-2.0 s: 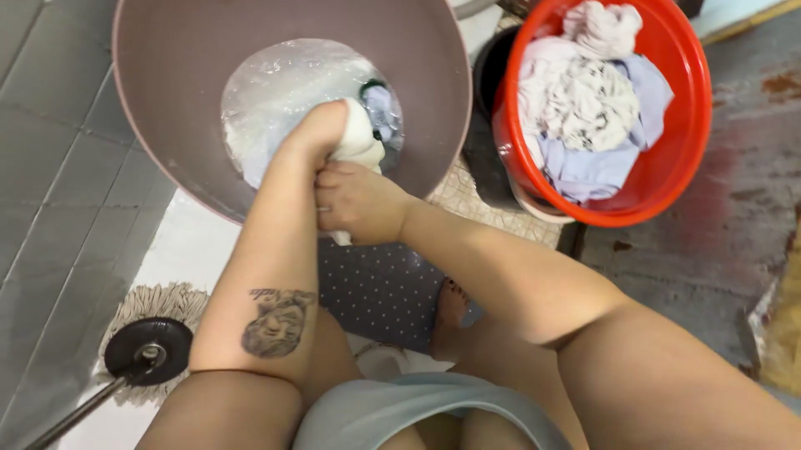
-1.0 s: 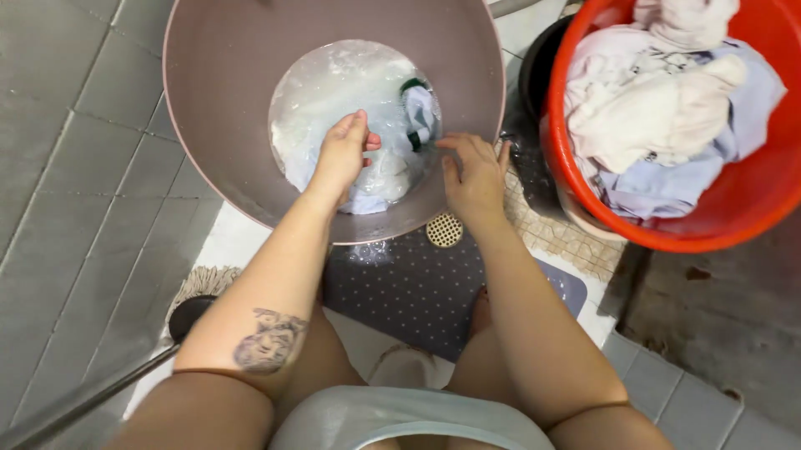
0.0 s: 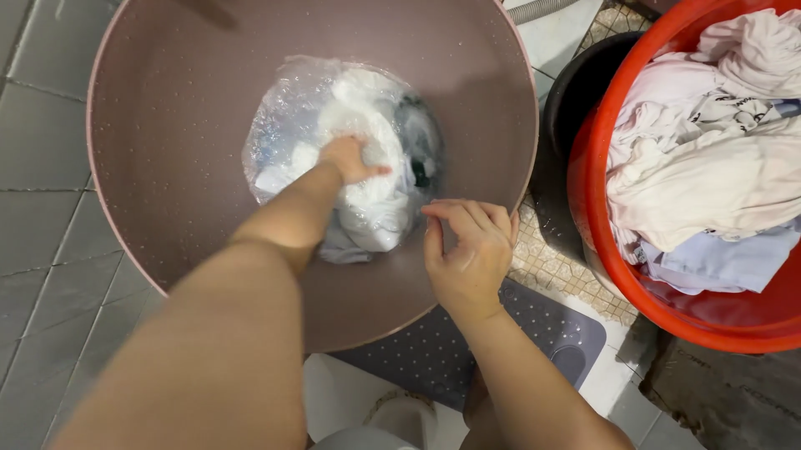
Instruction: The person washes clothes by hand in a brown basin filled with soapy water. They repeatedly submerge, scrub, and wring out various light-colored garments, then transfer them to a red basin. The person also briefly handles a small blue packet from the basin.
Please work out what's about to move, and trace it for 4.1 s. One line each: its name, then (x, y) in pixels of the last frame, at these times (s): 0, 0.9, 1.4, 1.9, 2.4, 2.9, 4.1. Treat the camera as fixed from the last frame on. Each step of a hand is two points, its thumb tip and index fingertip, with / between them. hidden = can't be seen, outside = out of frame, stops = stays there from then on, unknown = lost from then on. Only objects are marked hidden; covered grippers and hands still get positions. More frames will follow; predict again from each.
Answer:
lavender shirt with green print: (419, 144) (426, 148) (408, 196) (289, 323) (272, 271) (307, 178) (289, 176)
left hand: (388, 172)/(366, 150) (427, 187)/(419, 175) (402, 170)/(393, 170) (245, 144)/(243, 147) (276, 169)/(230, 135) (281, 188)/(260, 154) (316, 153)/(296, 110)
right hand: (431, 217)/(427, 214) (439, 218)/(435, 214) (436, 213)/(433, 205) (474, 193)/(479, 191) (419, 183)/(426, 157) (362, 208)/(368, 183) (450, 95)/(464, 106)

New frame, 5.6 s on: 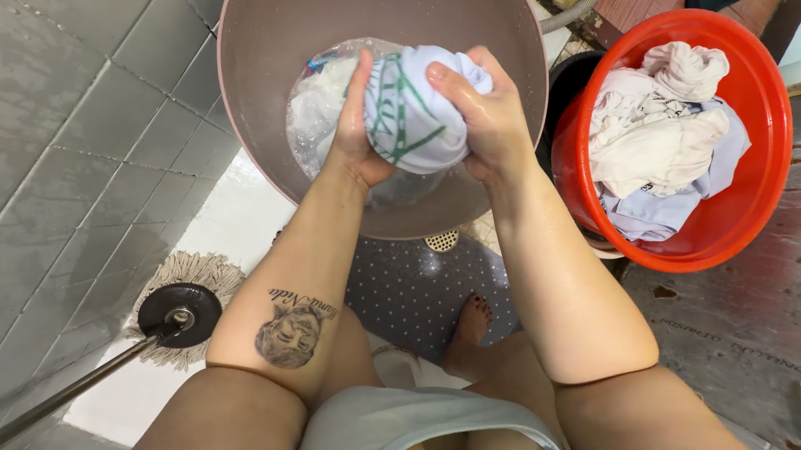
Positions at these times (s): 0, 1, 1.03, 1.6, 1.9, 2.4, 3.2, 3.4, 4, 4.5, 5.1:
lavender shirt with green print: (419, 109) (397, 155) (401, 164) (532, 123) (758, 125) (625, 107) stops
left hand: (359, 53)/(421, 61) (419, 137)/(415, 135) (420, 147)/(416, 142) (427, 65)/(473, 92) (471, 123)/(468, 131) (448, 190)/(449, 182) (352, 170)/(335, 165) (384, 142)/(369, 147) (455, 111)/(450, 109) (503, 213)/(497, 208) (485, 227)/(483, 220)
right hand: (446, 66)/(445, 74) (383, 218)/(373, 211) (380, 221)/(369, 217) (613, 128)/(619, 112) (721, 158)/(694, 148) (464, 170)/(458, 150) (432, 159)/(435, 134) (431, 156)/(433, 130) (490, 155)/(504, 120) (766, 179)/(788, 174) (520, 236)/(515, 219)

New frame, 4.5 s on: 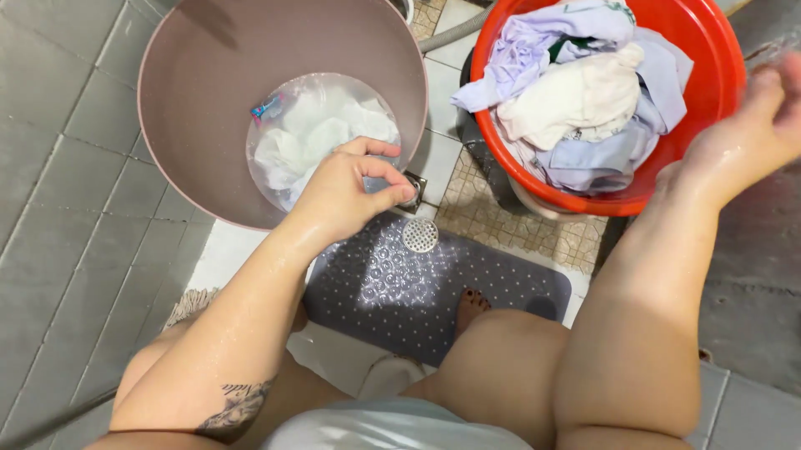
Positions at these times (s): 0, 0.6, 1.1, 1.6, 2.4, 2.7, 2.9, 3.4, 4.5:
small dark hairpin: hidden (425, 208) (451, 179) (473, 156) hidden hidden hidden (439, 147) hidden
left hand: (407, 194)/(403, 191) (413, 213)/(410, 207) (328, 206)/(313, 165) (314, 183)/(311, 181) (318, 187)/(318, 189) (324, 189)/(320, 193) (324, 189)/(320, 195) (333, 200)/(329, 203) (378, 167)/(374, 165)
right hand: (735, 78)/(762, 63) (440, 214)/(435, 197) (454, 176)/(457, 171) (461, 157)/(467, 164) (475, 146)/(447, 150) (465, 144)/(444, 128) (502, 100)/(442, 139) (455, 119)/(453, 128) (376, 132)/(373, 127)

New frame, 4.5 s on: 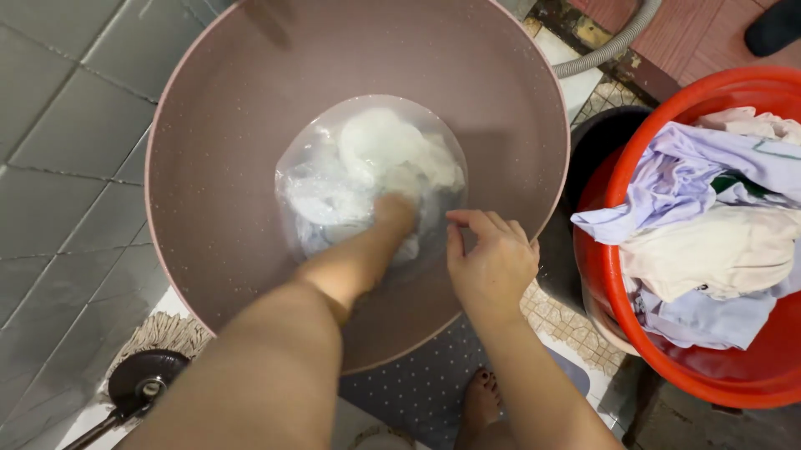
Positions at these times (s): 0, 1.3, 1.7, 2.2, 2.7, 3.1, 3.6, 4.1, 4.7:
small blue packet: hidden (366, 180) (360, 237) (208, 244) outside outside hidden outside hidden
left hand: (406, 208)/(401, 203) (395, 188)/(380, 186) (334, 243)/(336, 227) (186, 335)/(154, 295) unknown
right hand: (453, 226)/(452, 220) (433, 217)/(453, 207) (410, 229)/(418, 213) (251, 249)/(220, 249) outside unknown

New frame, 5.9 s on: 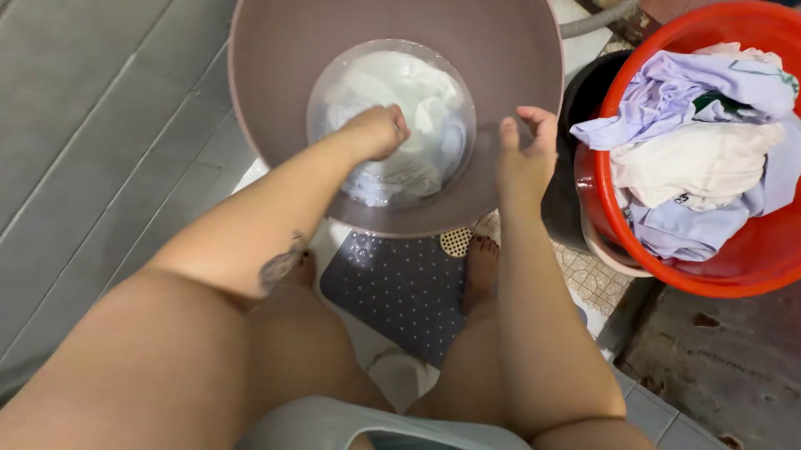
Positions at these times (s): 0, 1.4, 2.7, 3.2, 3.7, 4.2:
white garment: (407, 94) (407, 94) (391, 81) (387, 99) (537, 57) (412, 103)
left hand: (407, 138)/(398, 129) (441, 166)/(435, 151) (391, 102)/(384, 84) (423, 177)/(422, 161) (467, 46)/(463, 78) (263, 24)/(298, 34)
right hand: (507, 125)/(521, 116) (491, 133)/(491, 132) (490, 132)/(491, 133) (491, 137)/(492, 137) (510, 120)/(516, 95) (471, 126)/(476, 125)

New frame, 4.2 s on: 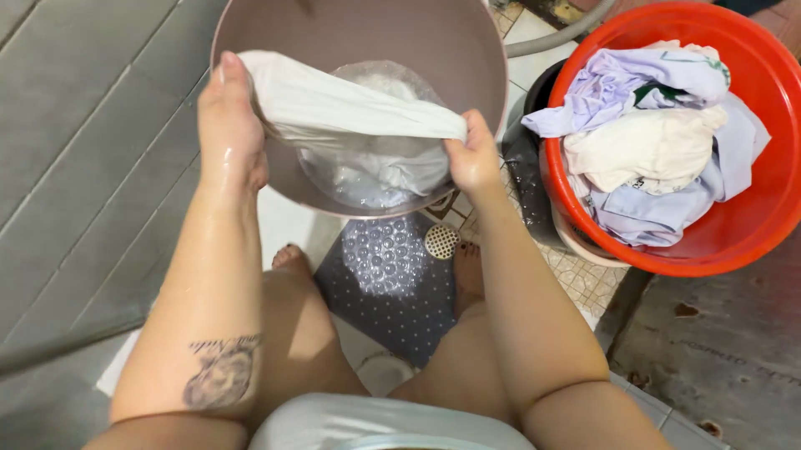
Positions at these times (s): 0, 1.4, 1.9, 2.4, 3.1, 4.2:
white garment: (357, 110) (325, 112) (297, 148) (385, 150) (214, 56) (200, 66)
left hand: (233, 48)/(269, 54) (323, 110)/(316, 101) (356, 114)/(353, 104) (346, 101)/(347, 92) (369, 155)/(332, 64) (299, 50)/(350, 49)
right hand: (444, 127)/(449, 125) (412, 171)/(428, 161) (417, 143)/(415, 145) (417, 148)/(423, 151) (375, 86)/(371, 90) (389, 84)/(380, 66)

